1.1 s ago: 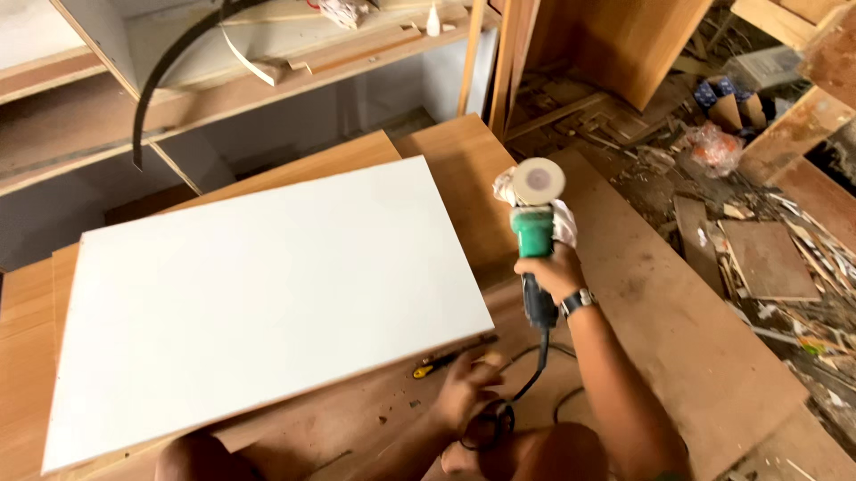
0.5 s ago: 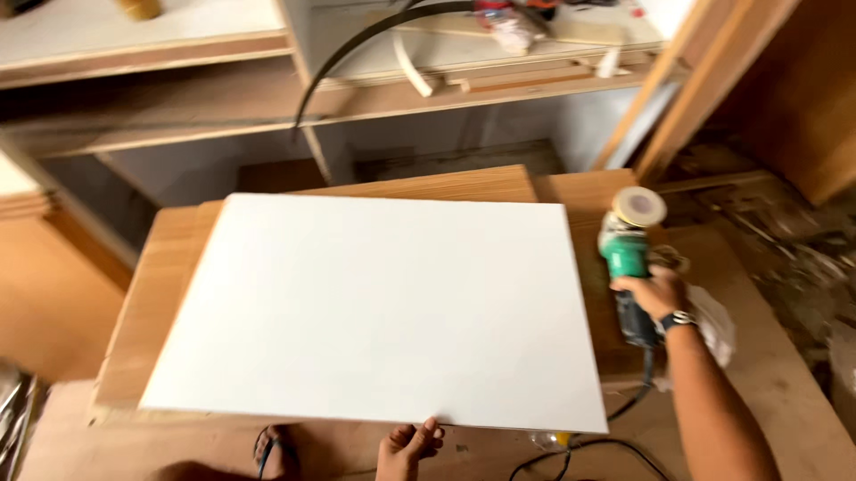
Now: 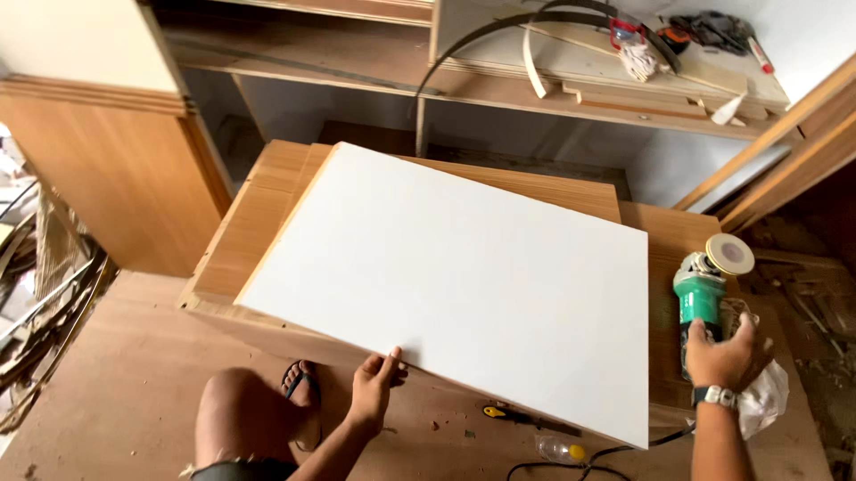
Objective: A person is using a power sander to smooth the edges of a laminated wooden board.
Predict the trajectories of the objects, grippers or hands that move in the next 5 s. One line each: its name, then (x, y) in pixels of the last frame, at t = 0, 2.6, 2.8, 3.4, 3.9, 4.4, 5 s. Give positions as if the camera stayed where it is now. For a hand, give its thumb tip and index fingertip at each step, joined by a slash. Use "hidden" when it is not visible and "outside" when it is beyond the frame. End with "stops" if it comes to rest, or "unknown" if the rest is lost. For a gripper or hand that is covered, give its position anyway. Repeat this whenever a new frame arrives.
white laminated board: (461, 274) (490, 327) (492, 296) (484, 236) (491, 243) (517, 251) (522, 241)
left hand: (396, 351)/(398, 369) (381, 394)/(380, 416) (390, 390)/(382, 413) (392, 371)/(382, 395) (394, 362)/(387, 383) (396, 361)/(387, 387) (397, 338)/(395, 361)

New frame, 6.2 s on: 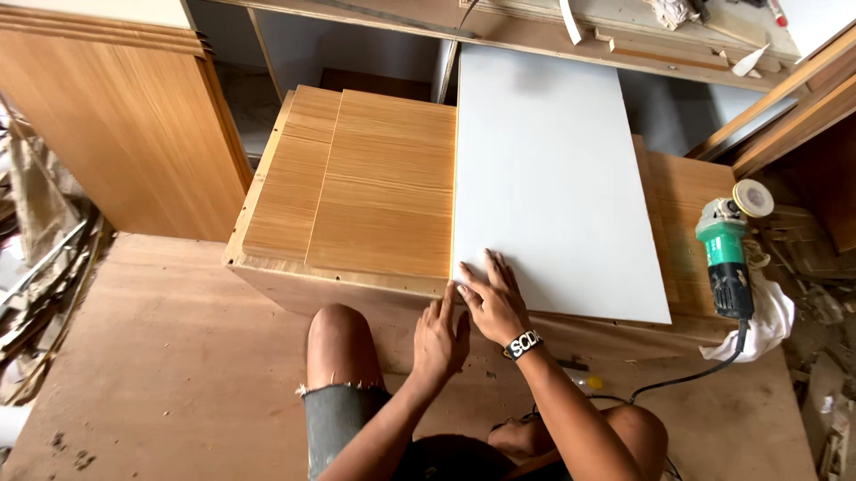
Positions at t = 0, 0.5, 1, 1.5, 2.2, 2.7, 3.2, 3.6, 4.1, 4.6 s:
white laminated board: (551, 180) (531, 167) (529, 169) (559, 183) (563, 186) (553, 184) stops
green power sander: (724, 250) (724, 250) (724, 250) (724, 250) (728, 247) (722, 250) (803, 304) (694, 362) (561, 408) (578, 418)
left hand: (463, 318)/(451, 284) (450, 289)/(454, 289) (454, 292)/(458, 296) (457, 303)/(451, 281) (452, 302)/(455, 307) (463, 301)/(456, 320) (478, 332)/(451, 313) (530, 417)/(516, 385) (523, 454)/(516, 402) outside/(547, 409)
right hand: (462, 287)/(461, 265) (454, 230)/(456, 206) (453, 244)/(458, 218) (484, 331)/(482, 310) (728, 273)/(758, 260) (705, 270)/(731, 274) (762, 301)/(808, 297) (655, 376)/(659, 351) (515, 413)/(538, 391) (565, 412)/(655, 400)

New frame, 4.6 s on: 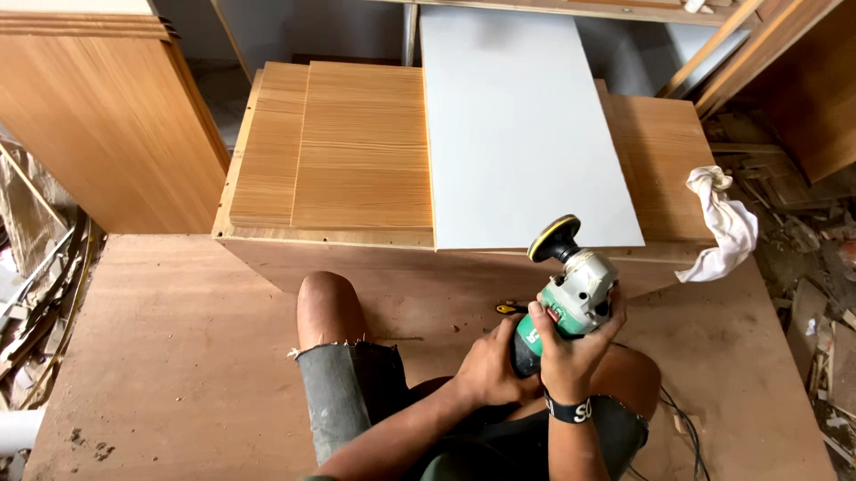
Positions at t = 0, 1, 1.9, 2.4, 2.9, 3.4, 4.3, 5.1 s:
green power sander: (551, 323) (566, 312) (588, 295) (502, 311) (465, 311) (454, 306) (539, 303) (662, 298)
left hand: (539, 381)/(524, 322) (555, 367)/(543, 317) (448, 256)/(459, 218) (443, 211)/(448, 194) (464, 212)/(458, 163) (469, 217)/(457, 169) (473, 223)/(463, 160) (481, 218)/(466, 160)
right hand: (534, 310)/(612, 287) (569, 292)/(624, 288) (557, 300)/(615, 257) (480, 319)/(521, 274) (452, 322)/(482, 274) (444, 315)/(468, 269) (522, 312)/(559, 272) (631, 291)/(683, 272)

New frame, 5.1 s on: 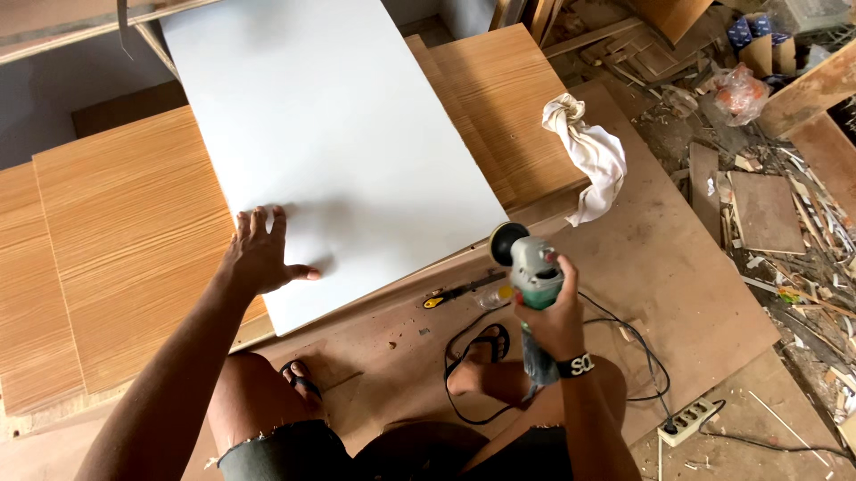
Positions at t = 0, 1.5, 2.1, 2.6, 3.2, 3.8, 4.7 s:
green power sander: (540, 294) (319, 403) (401, 359) (493, 311) (559, 285) (381, 392) (357, 391)
left hand: (324, 274)/(280, 208) (308, 268)/(282, 206) (299, 270)/(282, 208) (294, 271)/(280, 213) (290, 269)/(276, 213) (301, 268)/(282, 206) (302, 269)/(283, 208)
right hand: (510, 294)/(556, 249) (315, 417)/(317, 349) (389, 374)/(407, 312) (474, 317)/(507, 261) (526, 294)/(573, 247) (365, 390)/(387, 344) (351, 395)/(357, 348)

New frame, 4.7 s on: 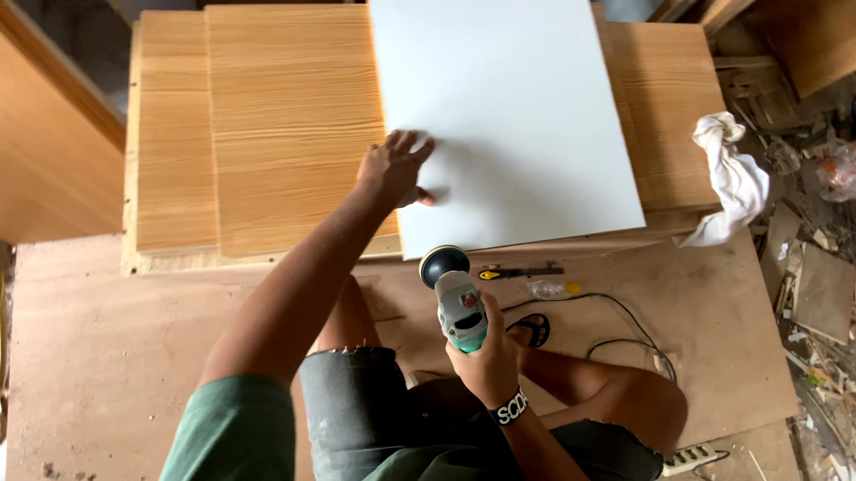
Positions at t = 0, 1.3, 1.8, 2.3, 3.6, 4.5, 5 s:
green power sander: (467, 335) (654, 313) (489, 335) (441, 335) (644, 298) (708, 316) (676, 326)
left hand: (431, 205)/(433, 141) (410, 199)/(422, 144) (429, 204)/(431, 140) (436, 202)/(432, 140) (414, 202)/(423, 142) (633, 229)/(638, 208) (530, 242)/(543, 206)
right hand: (454, 337)/(484, 296) (619, 302)/(691, 279) (469, 344)/(509, 285) (428, 345)/(455, 283) (618, 293)/(670, 258) (684, 301)/(749, 294) (641, 308)/(716, 301)

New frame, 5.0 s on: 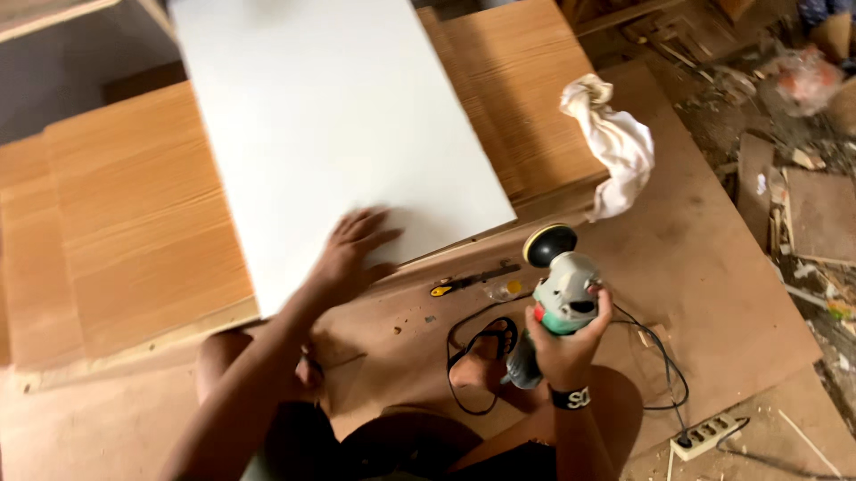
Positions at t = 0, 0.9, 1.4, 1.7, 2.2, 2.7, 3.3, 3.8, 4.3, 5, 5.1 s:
green power sander: (562, 321) (332, 383) (319, 389) (348, 377) (425, 345) (497, 311) (573, 294) (592, 306) (533, 327) (318, 385) (305, 387)
left hand: (398, 268)/(401, 229) (233, 275)/(258, 263) (284, 242)/(246, 208) (286, 247)/(240, 211) (302, 263)/(236, 211) (289, 264)/(231, 217) (358, 260)/(343, 204) (507, 223)/(513, 207) (337, 292)/(341, 264) (218, 303)/(220, 273) (219, 304)/(221, 273)
right hand: (524, 309)/(597, 283) (318, 381)/(334, 342) (310, 380)/(322, 351) (336, 372)/(352, 343) (409, 343)/(439, 312) (473, 310)/(516, 275) (540, 286)/(605, 261) (567, 291)/(633, 274) (505, 317)/(572, 279) (306, 401)/(316, 324) (295, 402)/(302, 327)

